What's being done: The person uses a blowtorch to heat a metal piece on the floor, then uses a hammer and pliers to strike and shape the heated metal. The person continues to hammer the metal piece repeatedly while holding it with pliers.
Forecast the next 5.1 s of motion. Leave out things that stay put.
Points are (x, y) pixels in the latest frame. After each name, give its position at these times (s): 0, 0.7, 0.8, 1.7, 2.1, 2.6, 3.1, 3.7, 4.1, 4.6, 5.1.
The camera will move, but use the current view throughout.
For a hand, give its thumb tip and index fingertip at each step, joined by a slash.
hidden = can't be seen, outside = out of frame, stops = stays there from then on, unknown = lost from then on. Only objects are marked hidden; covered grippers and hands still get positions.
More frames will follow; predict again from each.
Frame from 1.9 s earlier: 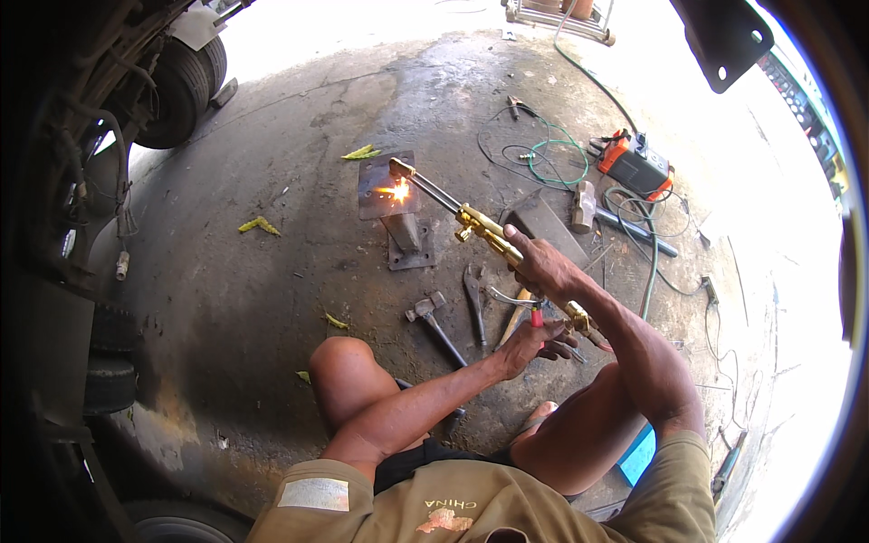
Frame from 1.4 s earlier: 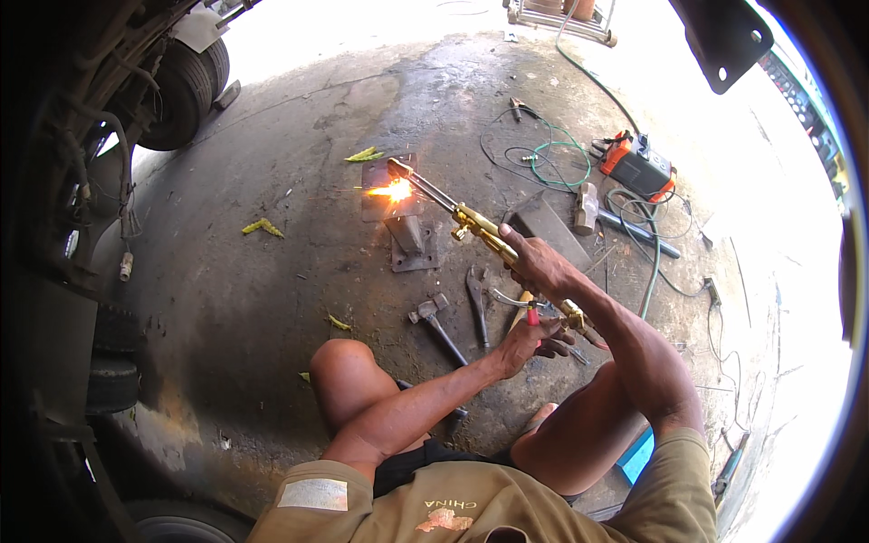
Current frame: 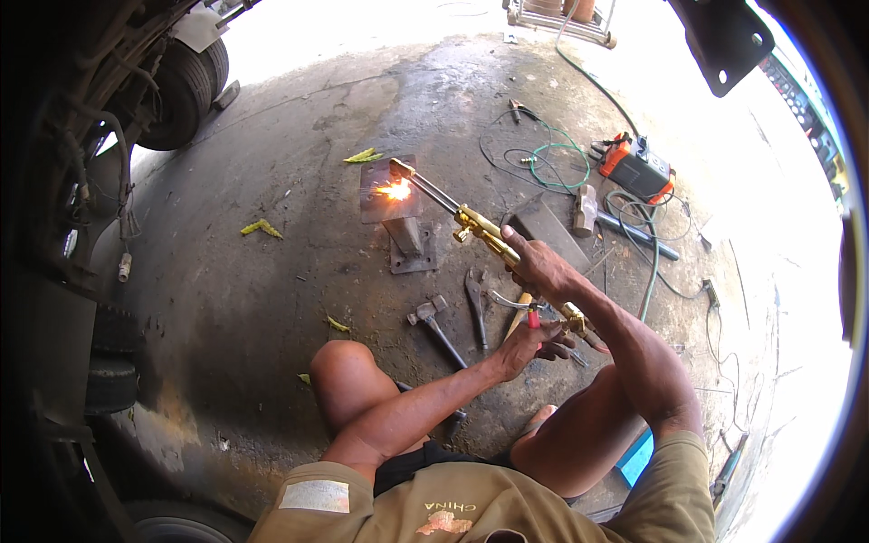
small red lighter: (534, 318) (541, 327) (541, 326) (546, 324) (544, 322) (549, 324) stops
left hand: (559, 320)/(571, 330) (568, 332)/(580, 340) (568, 332)/(580, 340) (573, 330)/(584, 339) (570, 327)/(583, 333) (574, 332)/(585, 336) (575, 333)/(588, 336) (573, 330)/(586, 331) (579, 334)/(590, 340) stops
right hand: (507, 226)/(521, 277) (515, 235)/(533, 291) (515, 236)/(533, 291) (518, 233)/(538, 286) (515, 228)/(534, 280) (517, 232)/(537, 281) (517, 234)/(536, 284) (515, 231)/(530, 279) (522, 235)/(540, 285) stops

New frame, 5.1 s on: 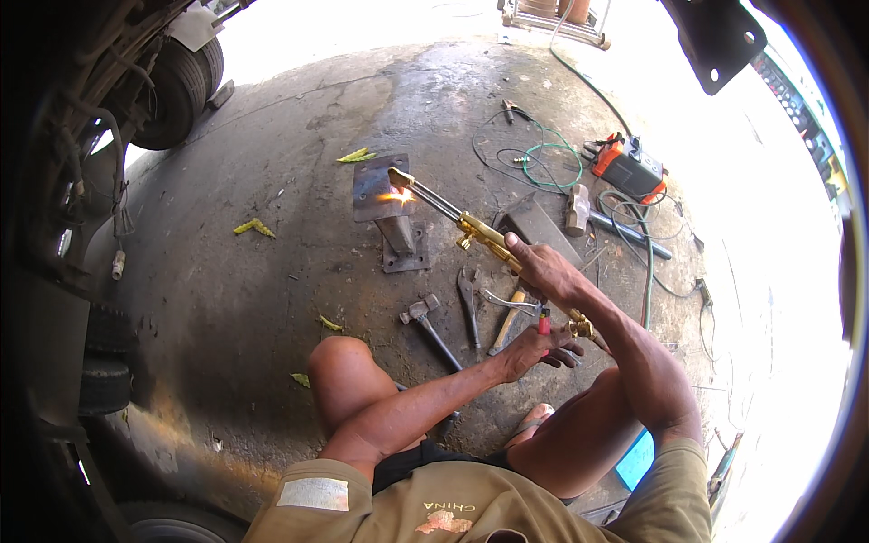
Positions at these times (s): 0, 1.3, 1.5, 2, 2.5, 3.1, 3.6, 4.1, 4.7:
right hand: (511, 232)/(531, 284) (503, 221)/(519, 270) (503, 219)/(519, 271) (508, 227)/(525, 278) stops

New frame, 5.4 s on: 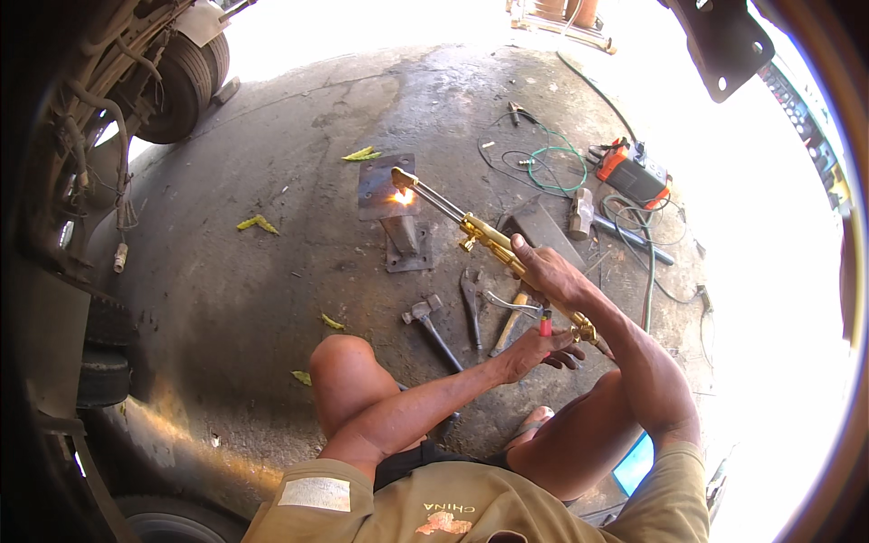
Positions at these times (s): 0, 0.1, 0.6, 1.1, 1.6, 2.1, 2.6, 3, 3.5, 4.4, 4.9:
left hand: (573, 333)/(584, 342) (574, 333)/(585, 344) (572, 332)/(584, 341) (574, 332)/(584, 340) (576, 333)/(586, 342) (567, 329)/(579, 337) (563, 326)/(575, 335) (560, 323)/(572, 331) (557, 322)/(569, 327) (559, 323)/(571, 330) (562, 324)/(574, 332)
right hand: (517, 236)/(530, 285) (519, 235)/(532, 286) (516, 236)/(528, 286) (518, 235)/(529, 287) (522, 235)/(531, 287) (514, 230)/(517, 281) (511, 226)/(515, 278) (507, 224)/(511, 273) (506, 222)/(509, 270) (506, 224)/(512, 274) (509, 226)/(513, 275)

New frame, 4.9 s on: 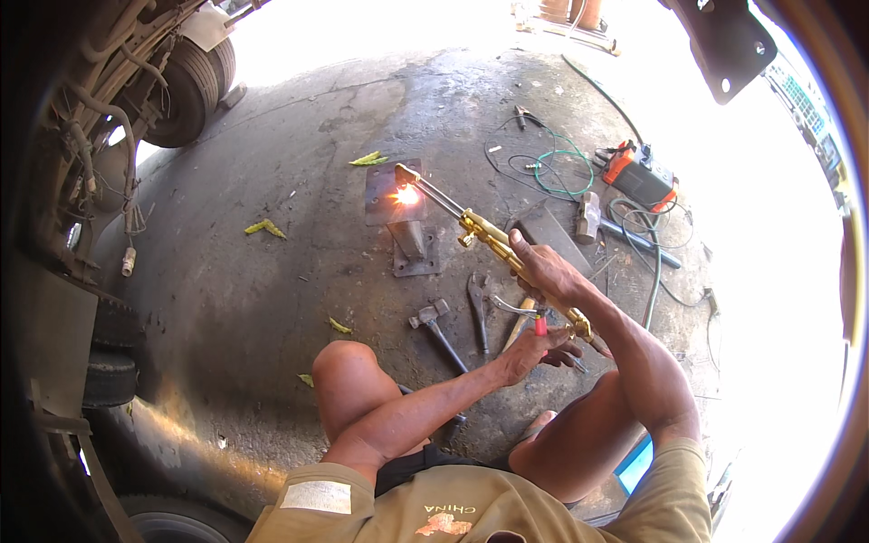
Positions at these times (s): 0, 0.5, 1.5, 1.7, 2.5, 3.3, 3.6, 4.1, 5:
small red lighter: (540, 326) (535, 323) (527, 317) stops
left hand: (567, 328)/(579, 336) (563, 325)/(574, 331) (554, 318)/(567, 321) stops
right hand: (515, 230)/(519, 280) (513, 225)/(518, 276) (507, 218)/(515, 268) (507, 217)/(514, 268) (505, 218)/(512, 268) (505, 218)/(513, 269) (507, 215)/(513, 267) (507, 219)/(515, 271) (508, 212)/(511, 262)

